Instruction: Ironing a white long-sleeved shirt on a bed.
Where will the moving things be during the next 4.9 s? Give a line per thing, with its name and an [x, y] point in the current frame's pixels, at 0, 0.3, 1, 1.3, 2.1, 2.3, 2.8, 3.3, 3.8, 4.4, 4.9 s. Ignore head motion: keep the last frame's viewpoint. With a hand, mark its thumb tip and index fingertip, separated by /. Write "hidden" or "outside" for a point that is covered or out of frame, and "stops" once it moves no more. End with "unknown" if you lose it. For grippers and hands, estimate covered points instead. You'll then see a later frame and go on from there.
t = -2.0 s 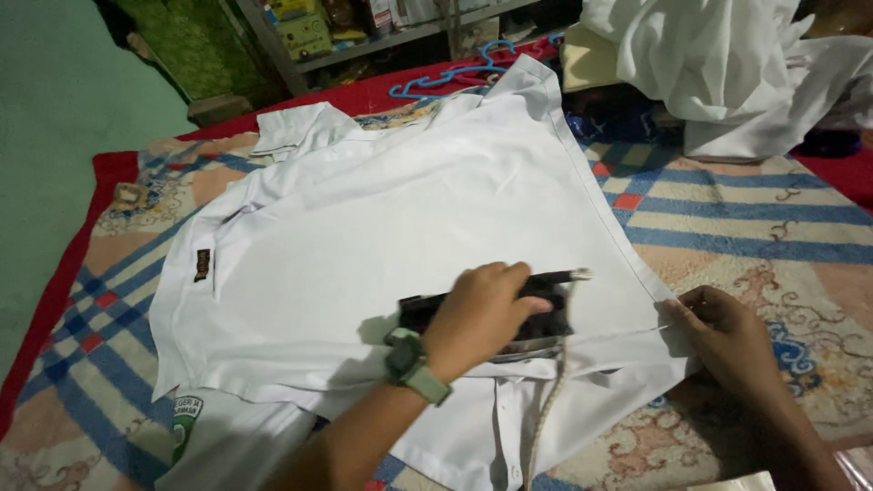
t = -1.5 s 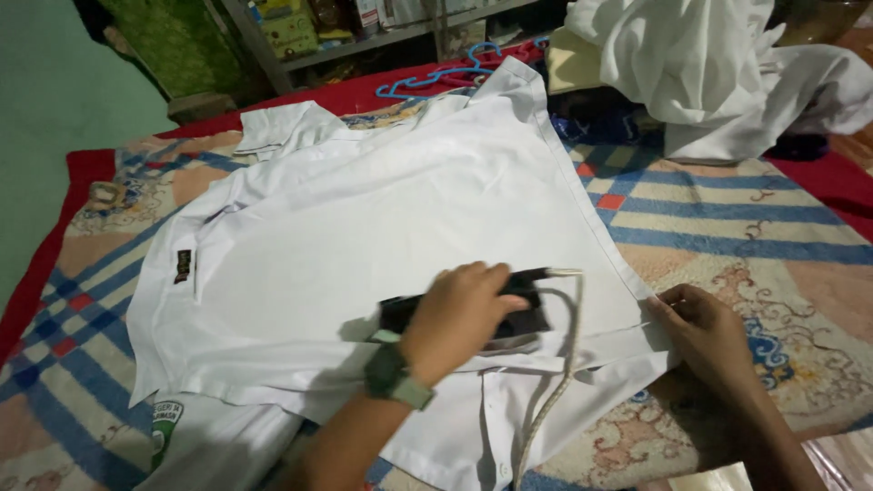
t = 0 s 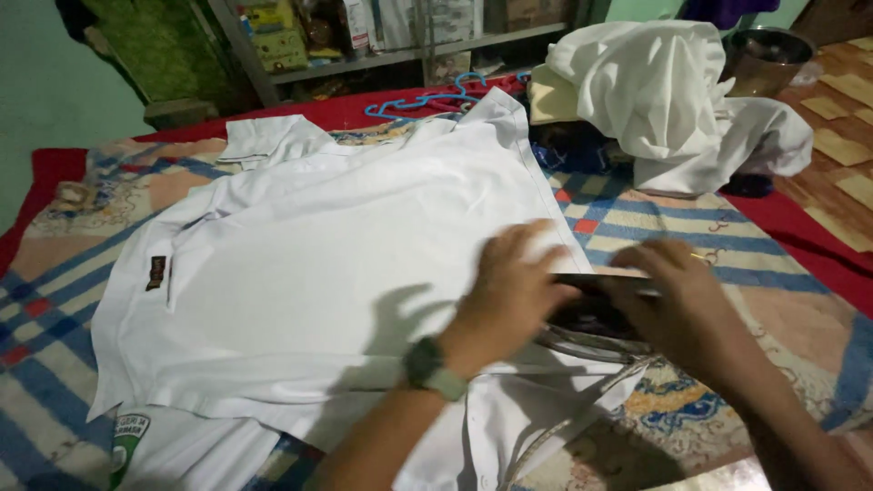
black corded clothes iron: [600, 318] [584, 319] [574, 257] [554, 217] [549, 223] [551, 252] [526, 221] [506, 198] [513, 254] [473, 198] [480, 225]
left hand: [567, 295]/[562, 256] [379, 270]/[382, 258] [309, 263]/[325, 259] [325, 264]/[330, 258] [337, 272]/[334, 265] [337, 273]/[336, 270] [340, 270]/[338, 270] [349, 277]/[346, 280] stops
right hand: [621, 285]/[627, 261] [561, 291]/[571, 278] [559, 197]/[583, 206] [537, 158]/[561, 166] [531, 167]/[555, 174] [534, 196]/[559, 201] [506, 172]/[531, 178] [484, 148]/[508, 154] [485, 201]/[513, 203] [449, 151]/[472, 157] [453, 179]/[478, 178]

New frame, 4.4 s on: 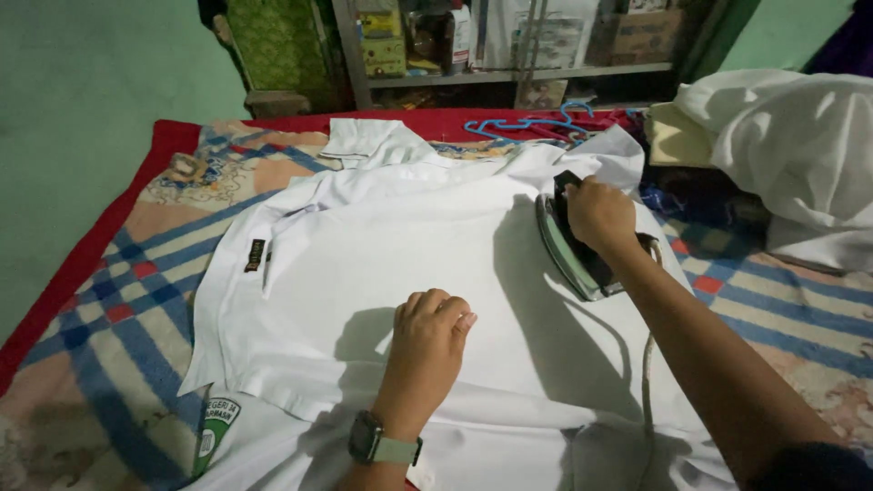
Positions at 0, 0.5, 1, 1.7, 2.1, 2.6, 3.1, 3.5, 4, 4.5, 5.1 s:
black corded clothes iron: [584, 241] [593, 274] [574, 286] [567, 274] [575, 272] [568, 262] [530, 257] [456, 243] [355, 246] [363, 247] [514, 238]
left hand: [473, 316]/[467, 315] [469, 316]/[463, 316] [467, 317]/[459, 316] [466, 316]/[458, 317] [472, 321]/[464, 323] [459, 319]/[453, 320] [435, 318]/[427, 317] [420, 327]/[408, 328] [405, 341]/[390, 337] [409, 345]/[392, 334] [428, 343]/[410, 341]
right hand: [568, 189]/[590, 198] [574, 220]/[599, 222] [555, 234]/[579, 239] [548, 221]/[573, 226] [558, 217]/[582, 227] [550, 210]/[573, 217] [503, 224]/[530, 216] [424, 220]/[450, 207] [314, 228]/[340, 214] [326, 232]/[351, 215] [486, 215]/[510, 200]

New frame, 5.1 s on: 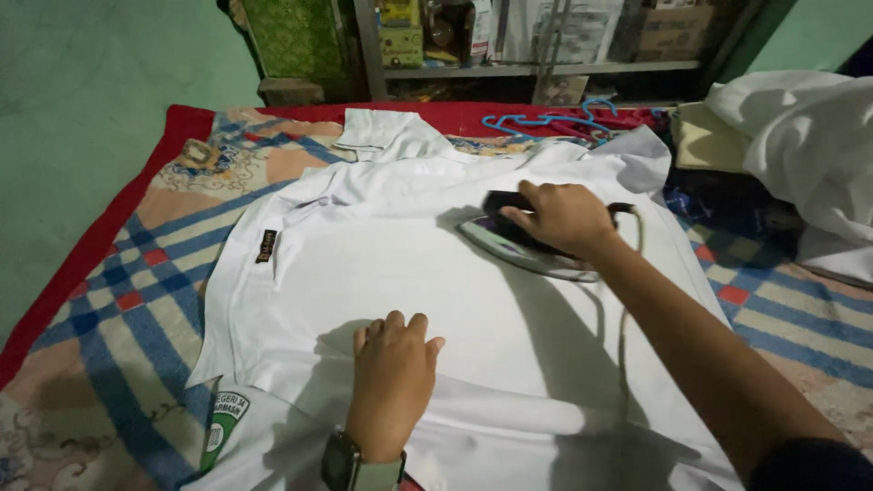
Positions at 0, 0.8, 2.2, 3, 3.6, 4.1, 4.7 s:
black corded clothes iron: [532, 239] [669, 275] [594, 342] [678, 402] [454, 342] [320, 294] [363, 279]
white collared shirt with green badge: [467, 276] [467, 276] [467, 276] [467, 276] [470, 274] [447, 284] [449, 274]
left hand: [441, 341]/[423, 338] [432, 339]/[414, 336] [352, 300]/[351, 299] [349, 297]/[342, 302] [232, 273]/[205, 276] [190, 250]/[184, 247] [195, 254]/[193, 261]
right hand: [504, 214]/[529, 200] [649, 246]/[664, 226] [563, 318]/[582, 296] [659, 382]/[667, 353] [418, 324]/[446, 304] [266, 276]/[302, 259] [319, 253]/[354, 240]

